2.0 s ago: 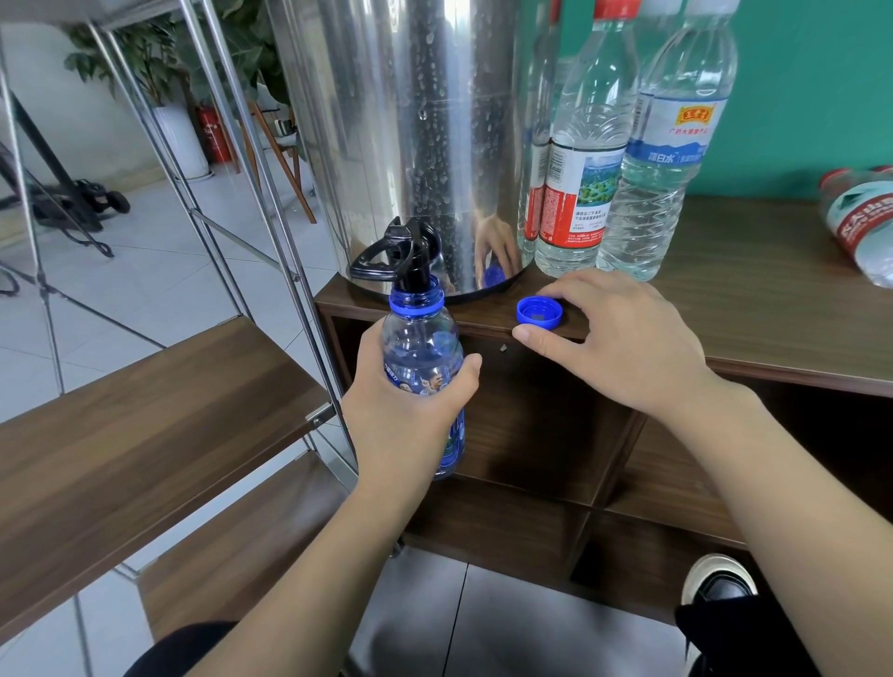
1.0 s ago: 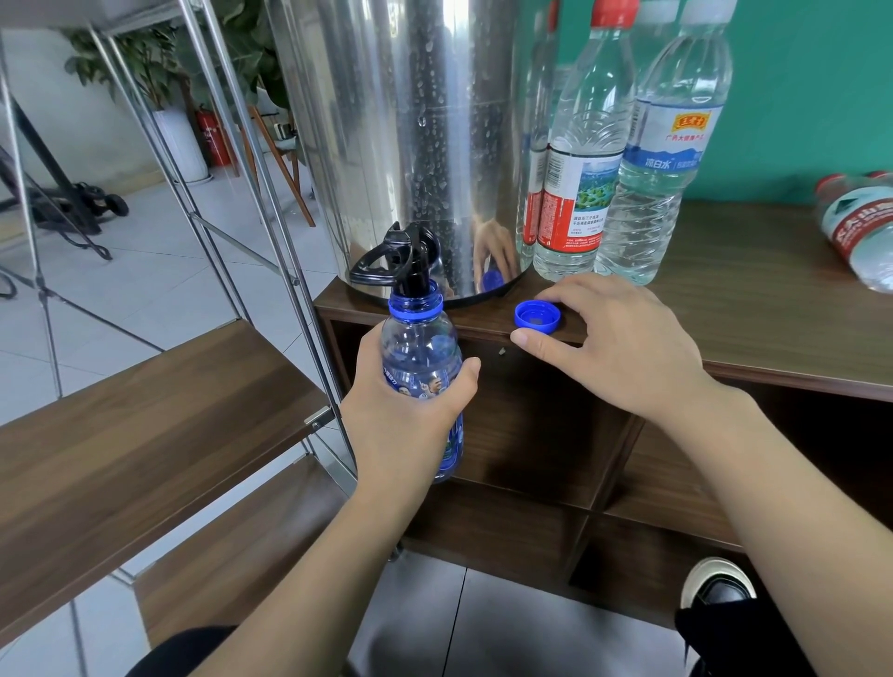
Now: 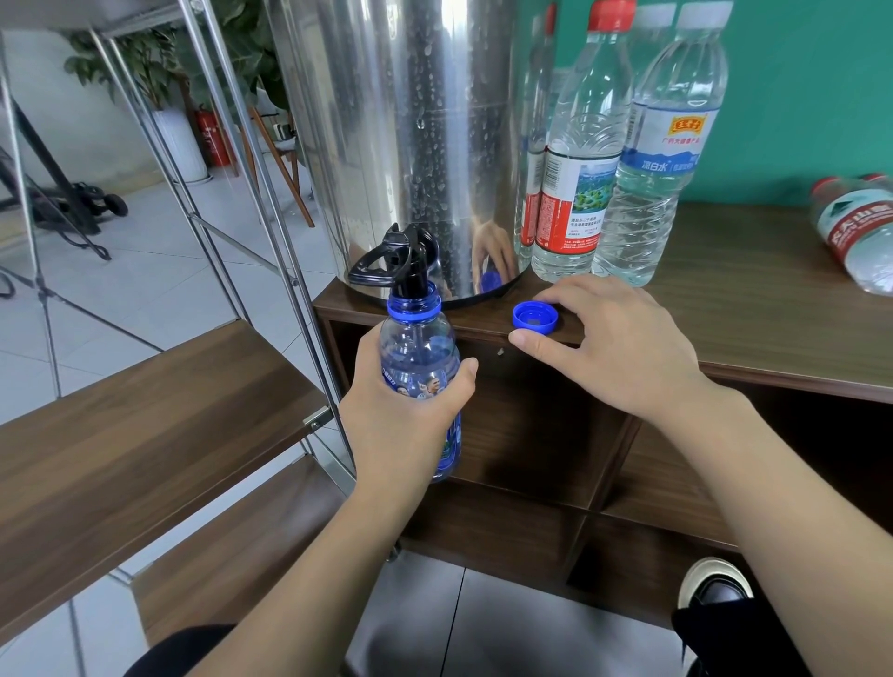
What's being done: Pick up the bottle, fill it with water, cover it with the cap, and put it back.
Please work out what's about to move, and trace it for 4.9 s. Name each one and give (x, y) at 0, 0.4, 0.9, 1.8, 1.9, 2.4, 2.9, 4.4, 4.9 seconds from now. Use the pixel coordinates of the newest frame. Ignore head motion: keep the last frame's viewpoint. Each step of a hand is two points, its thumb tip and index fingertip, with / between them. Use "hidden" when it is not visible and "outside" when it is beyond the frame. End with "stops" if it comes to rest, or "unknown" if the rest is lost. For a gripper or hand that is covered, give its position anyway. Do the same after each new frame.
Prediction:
black dispenser tap lever: (377, 265) (377, 265) (377, 265) (377, 265) (377, 265) (374, 266) (376, 266) (373, 260) (374, 245)
right hand: (519, 330)/(534, 305) (517, 330)/(534, 306) (516, 330)/(534, 302) (409, 281)/(419, 235) (398, 287)/(403, 242) (379, 282)/(387, 254) (375, 286)/(385, 255) (377, 272)/(395, 261) (379, 239)/(402, 248)

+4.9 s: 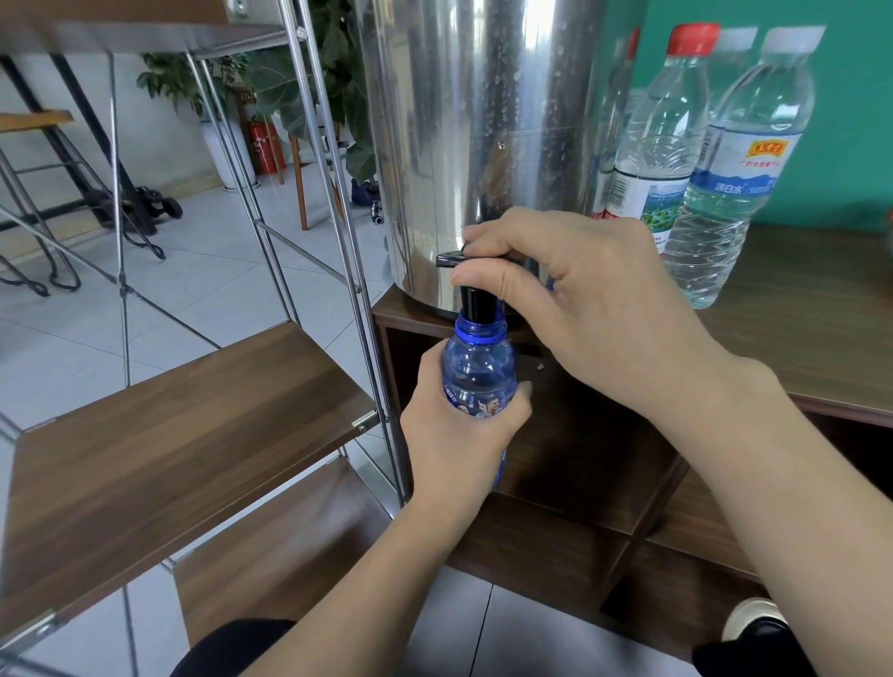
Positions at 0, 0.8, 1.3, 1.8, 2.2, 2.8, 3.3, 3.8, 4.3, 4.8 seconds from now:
blue-labeled plastic bottle: (480, 396) (478, 403) (480, 400) (474, 419) (479, 441) (524, 470) (536, 470) (541, 474) (560, 497) (565, 497)
blue bottle cap: (591, 336) (591, 336) (591, 336) (581, 328) (523, 352) (552, 385) (564, 391) (571, 395) (596, 413) (611, 410)
black dispenser tap lever: (458, 260) (474, 213) stops
left hand: (530, 388)/(477, 342) (530, 396)/(476, 348) (531, 394)/(475, 348) (525, 411)/(466, 361) (532, 440)/(479, 374) (576, 478)/(527, 402) (584, 480)/(537, 404) (589, 485)/(541, 403) (595, 514)/(567, 427) (605, 518)/(572, 434)
right hand: (468, 255)/(480, 263) (492, 208)/(485, 211) (561, 293)/(570, 286) (556, 353)/(565, 307) (504, 396)/(499, 330) (520, 422)/(524, 376) (545, 417)/(530, 364) (565, 416)/(541, 378) (606, 429)/(551, 398) (555, 412)/(604, 401)

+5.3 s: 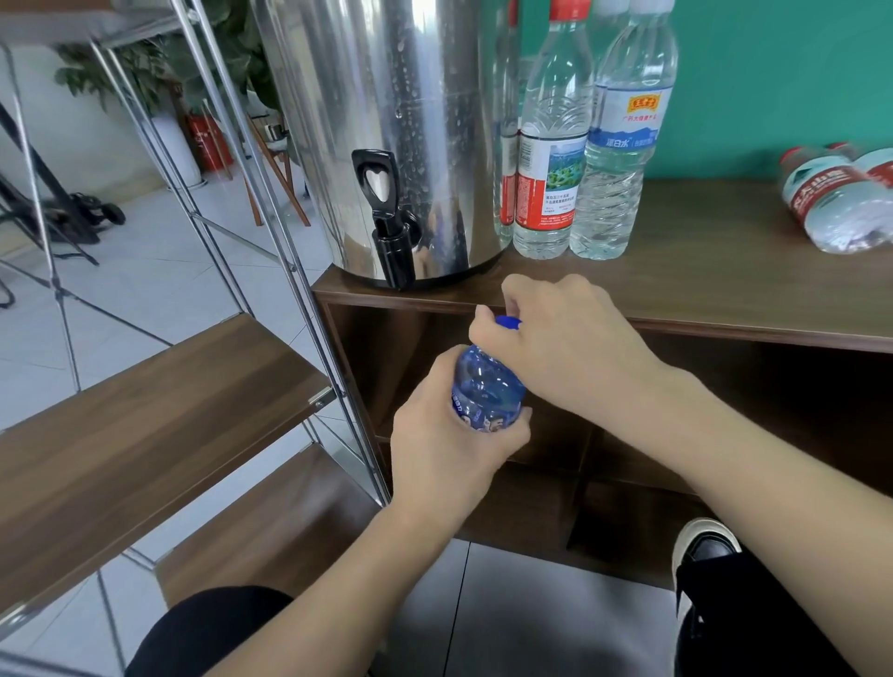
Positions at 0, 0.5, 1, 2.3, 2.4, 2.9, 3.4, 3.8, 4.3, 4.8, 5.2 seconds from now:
blue-labeled plastic bottle: (486, 405) (557, 397) (731, 169) (744, 159) (731, 151) (670, 134) (677, 135) stops
blue bottle cap: (507, 322) (578, 291) outside (791, 17) (772, 17) (688, 19) (696, 19) stops
red-labeled clear bottle: (829, 200) (829, 200) (829, 200) (829, 200) (829, 200) (829, 200) (816, 183) (773, 214) (676, 264) (606, 273) (523, 331)
red bottle cap: (791, 155) (791, 155) (791, 155) (791, 155) (791, 155) (791, 155) (800, 156) (790, 167) (747, 201) (726, 203) (622, 254)
left hand: (529, 412)/(482, 347) (601, 392)/(557, 331) (790, 145)/(728, 100) (635, 281)/(604, 273) (636, 281)/(604, 274) (647, 279)/(603, 280) (641, 282)/(603, 279) (640, 279)/(606, 276) (716, 229)/(672, 198) (651, 314)/(632, 240) (566, 376)/(530, 296)
right hand: (475, 306)/(518, 315) (627, 284)/(634, 318) (752, 293)/(753, 294) (689, 265)/(711, 224) (679, 251)/(698, 219) (660, 204)/(650, 207) (794, 193)/(811, 187) (774, 230)/(787, 201) (786, 212)/(761, 205) (758, 206)/(760, 192) (622, 240)/(616, 247)

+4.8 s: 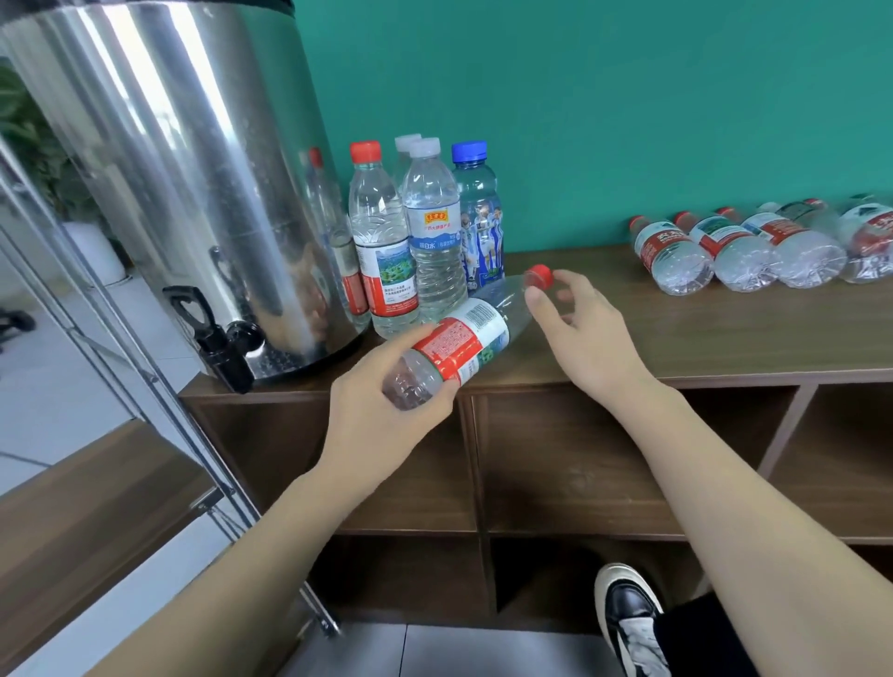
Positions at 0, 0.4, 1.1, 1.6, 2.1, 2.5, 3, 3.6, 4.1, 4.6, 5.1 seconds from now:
black dispenser tap lever: (190, 309) (190, 309) (190, 309) (190, 309) (190, 309) (190, 309) (190, 309) (185, 306) (165, 336) (179, 361) (179, 361)
red-labeled clear bottle: (462, 343) (377, 408) (285, 504) (284, 503) (276, 519) (299, 501) (280, 490) (270, 478) (267, 475) stops
red bottle cap: (539, 278) (449, 331) (393, 384) (351, 424) (344, 412) (354, 378) (370, 372) stops
left hand: (456, 386)/(433, 327) (391, 451)/(361, 382) (328, 487)/(330, 451) (331, 495)/(323, 448) (315, 504)/(318, 469) (328, 481)/(313, 452) (313, 464)/(274, 442) (304, 445)/(259, 422) (302, 441)/(258, 425) (307, 438)/(267, 420) (306, 436)/(271, 421)
right hand: (531, 288)/(544, 272) (420, 329)/(425, 333) (326, 395)/(347, 415) (321, 402)/(342, 426) (343, 418)/(311, 406) (342, 401)/(336, 371) (349, 387)/(362, 358) (183, 301)/(191, 285) (173, 342)/(164, 321) (305, 350)/(315, 342) (344, 386)/(368, 353)

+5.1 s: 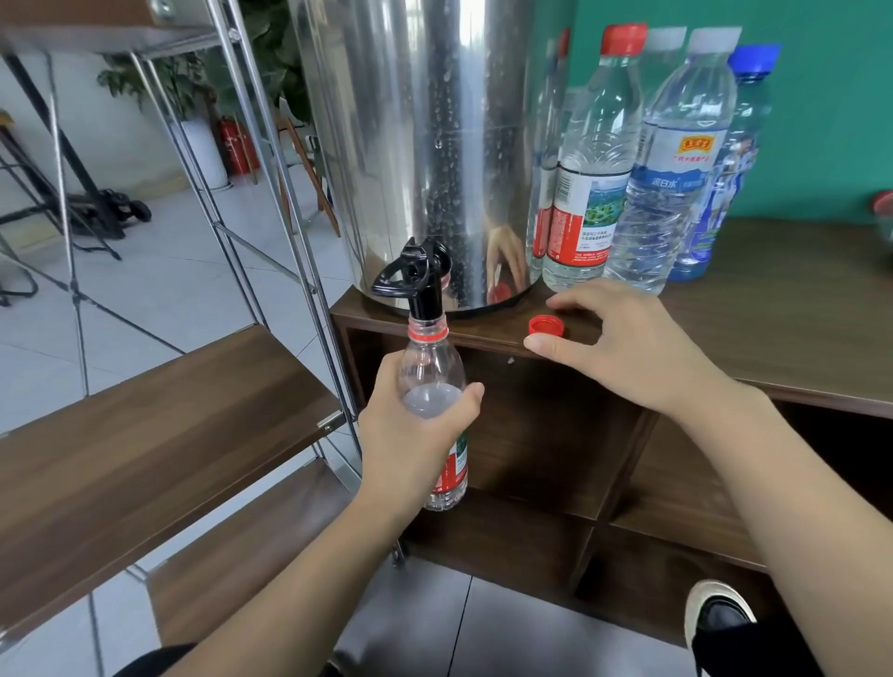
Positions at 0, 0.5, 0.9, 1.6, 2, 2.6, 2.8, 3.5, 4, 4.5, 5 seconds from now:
right hand: (532, 340)/(546, 305) (532, 341)/(543, 322) stops

